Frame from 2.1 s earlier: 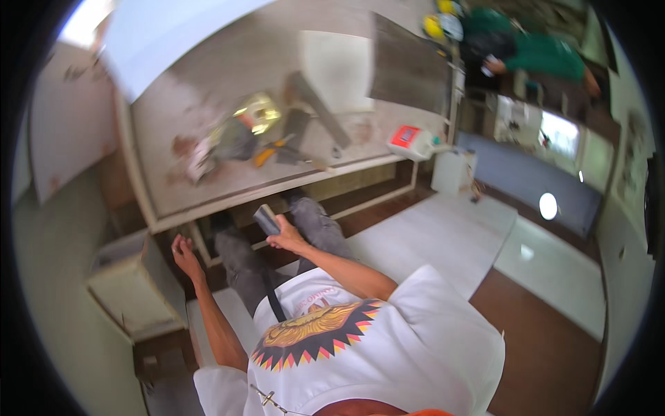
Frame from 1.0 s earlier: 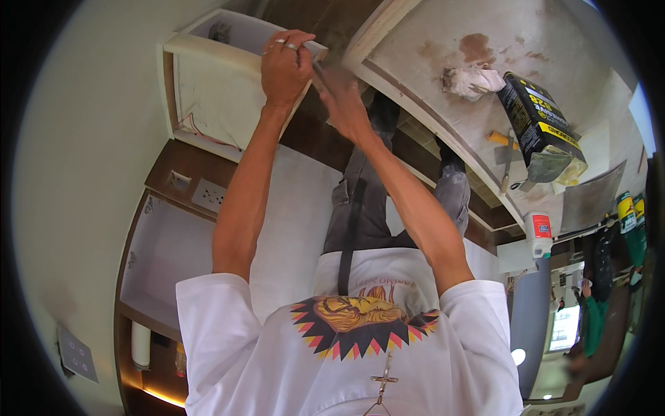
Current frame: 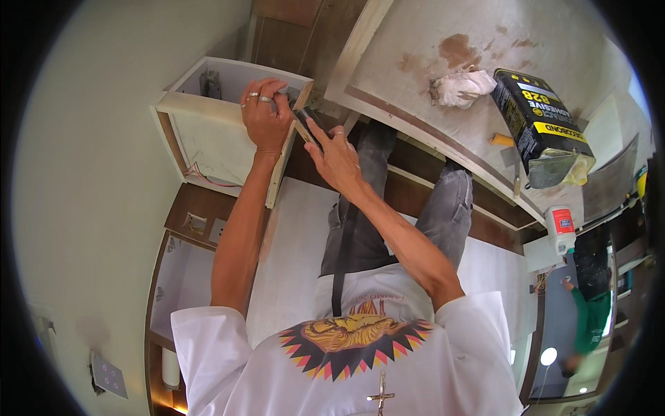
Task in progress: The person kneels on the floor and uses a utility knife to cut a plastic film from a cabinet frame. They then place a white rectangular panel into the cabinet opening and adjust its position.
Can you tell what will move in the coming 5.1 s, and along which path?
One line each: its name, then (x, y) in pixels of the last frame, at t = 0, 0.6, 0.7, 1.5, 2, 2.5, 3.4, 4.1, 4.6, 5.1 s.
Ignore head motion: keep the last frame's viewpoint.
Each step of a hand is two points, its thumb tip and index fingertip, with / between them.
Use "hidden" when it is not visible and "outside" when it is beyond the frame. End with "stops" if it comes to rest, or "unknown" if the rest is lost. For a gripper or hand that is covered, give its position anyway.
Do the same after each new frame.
dark gray sanding block: (308, 124) (306, 109) (307, 109) (315, 96) (310, 108) (312, 94) (313, 99) (311, 97) (309, 112) (310, 124)
right hand: (309, 139)/(310, 115) (306, 124)/(314, 103) (307, 123)/(318, 101) (307, 108)/(319, 101) (306, 118)/(318, 112) (299, 104)/(313, 101) (303, 112)/(315, 107) (305, 109)/(316, 102) (318, 124)/(312, 123) (326, 121)/(306, 126)

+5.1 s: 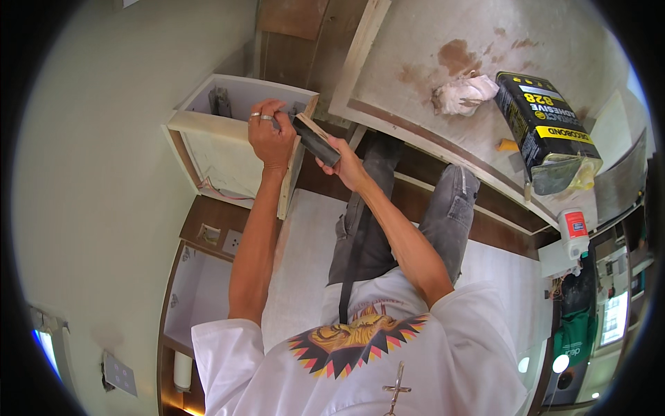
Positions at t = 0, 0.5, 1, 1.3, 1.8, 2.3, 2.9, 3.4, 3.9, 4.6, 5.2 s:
dark gray sanding block: (316, 140) (316, 142) (312, 119) (414, 74) (408, 75) stops
left hand: (274, 111)/(281, 104) (274, 112)/(280, 104) (274, 111)/(281, 103) (276, 112)/(282, 104) (278, 111)/(284, 103) (280, 112)/(286, 105) (276, 109)/(282, 101) (274, 125)/(277, 117) (392, 174)/(387, 163) (475, 211)/(478, 200) (463, 290)/(478, 240)
right hand: (331, 138)/(313, 143) (330, 137)/(309, 133) (330, 119)/(319, 107) (400, 105)/(414, 82) (300, 146)/(298, 140) (314, 136)/(312, 125) (319, 154)/(306, 138) (458, 182)/(454, 173) (507, 210)/(507, 201) (515, 220)/(516, 210) outside/(541, 411)

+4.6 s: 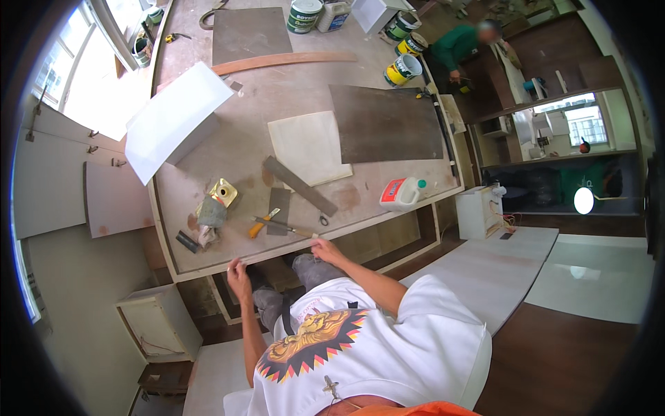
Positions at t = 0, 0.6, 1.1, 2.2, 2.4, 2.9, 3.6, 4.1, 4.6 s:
left hand: (238, 263)/(238, 258) (193, 271)/(193, 254) (201, 280)/(208, 259) (310, 378)/(306, 372) (302, 379)/(298, 378) (291, 399)/(287, 399) (254, 333)/(253, 330) (235, 321)/(235, 318) (210, 347)/(211, 348)
right hand: (312, 248)/(308, 244) (217, 247)/(192, 227) (253, 270)/(241, 255) (365, 320)/(355, 312) (359, 325)/(354, 316) (383, 328)/(382, 320) (292, 249)/(289, 241) (230, 269)/(224, 264) (230, 271)/(222, 270)

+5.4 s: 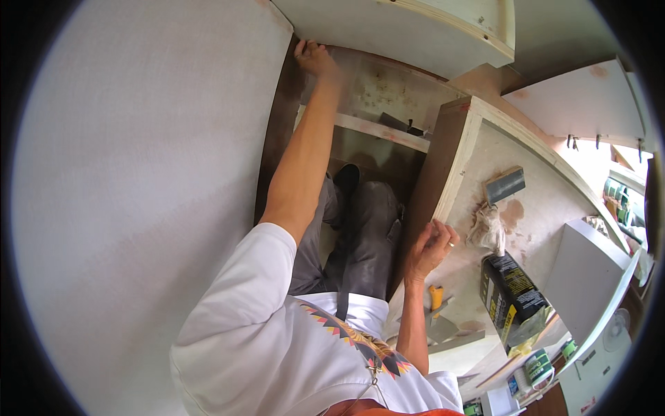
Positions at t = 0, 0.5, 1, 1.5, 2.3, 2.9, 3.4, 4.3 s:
left hand: (311, 42)/(301, 41) (313, 30)/(303, 28) (320, 32)/(304, 31) (320, 31)/(306, 30) (316, 30)/(316, 26) (325, 44)/(318, 41) (330, 38)/(317, 32) (328, 25)/(325, 22)
right hand: (428, 226)/(436, 221) (431, 221)/(436, 216) (432, 221)/(436, 217) (433, 219)/(436, 215) (433, 218)/(437, 213) (434, 217)/(437, 213) (426, 205)/(427, 200) (431, 215)/(434, 212)

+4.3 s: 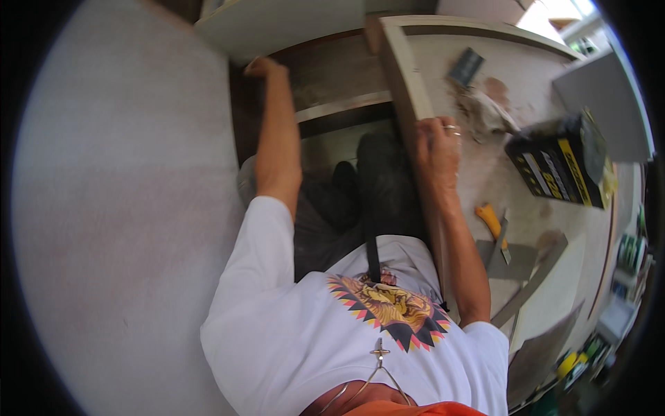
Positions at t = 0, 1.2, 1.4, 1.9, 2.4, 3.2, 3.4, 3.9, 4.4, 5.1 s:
left hand: (261, 56)/(258, 57) (261, 55)/(261, 52) (260, 56)/(261, 53) (246, 56)/(247, 53) (252, 54)/(252, 52) (235, 50)/(236, 48) (239, 52)/(240, 49) (240, 49)/(241, 51) (235, 44)/(237, 41) (231, 48)/(235, 46)

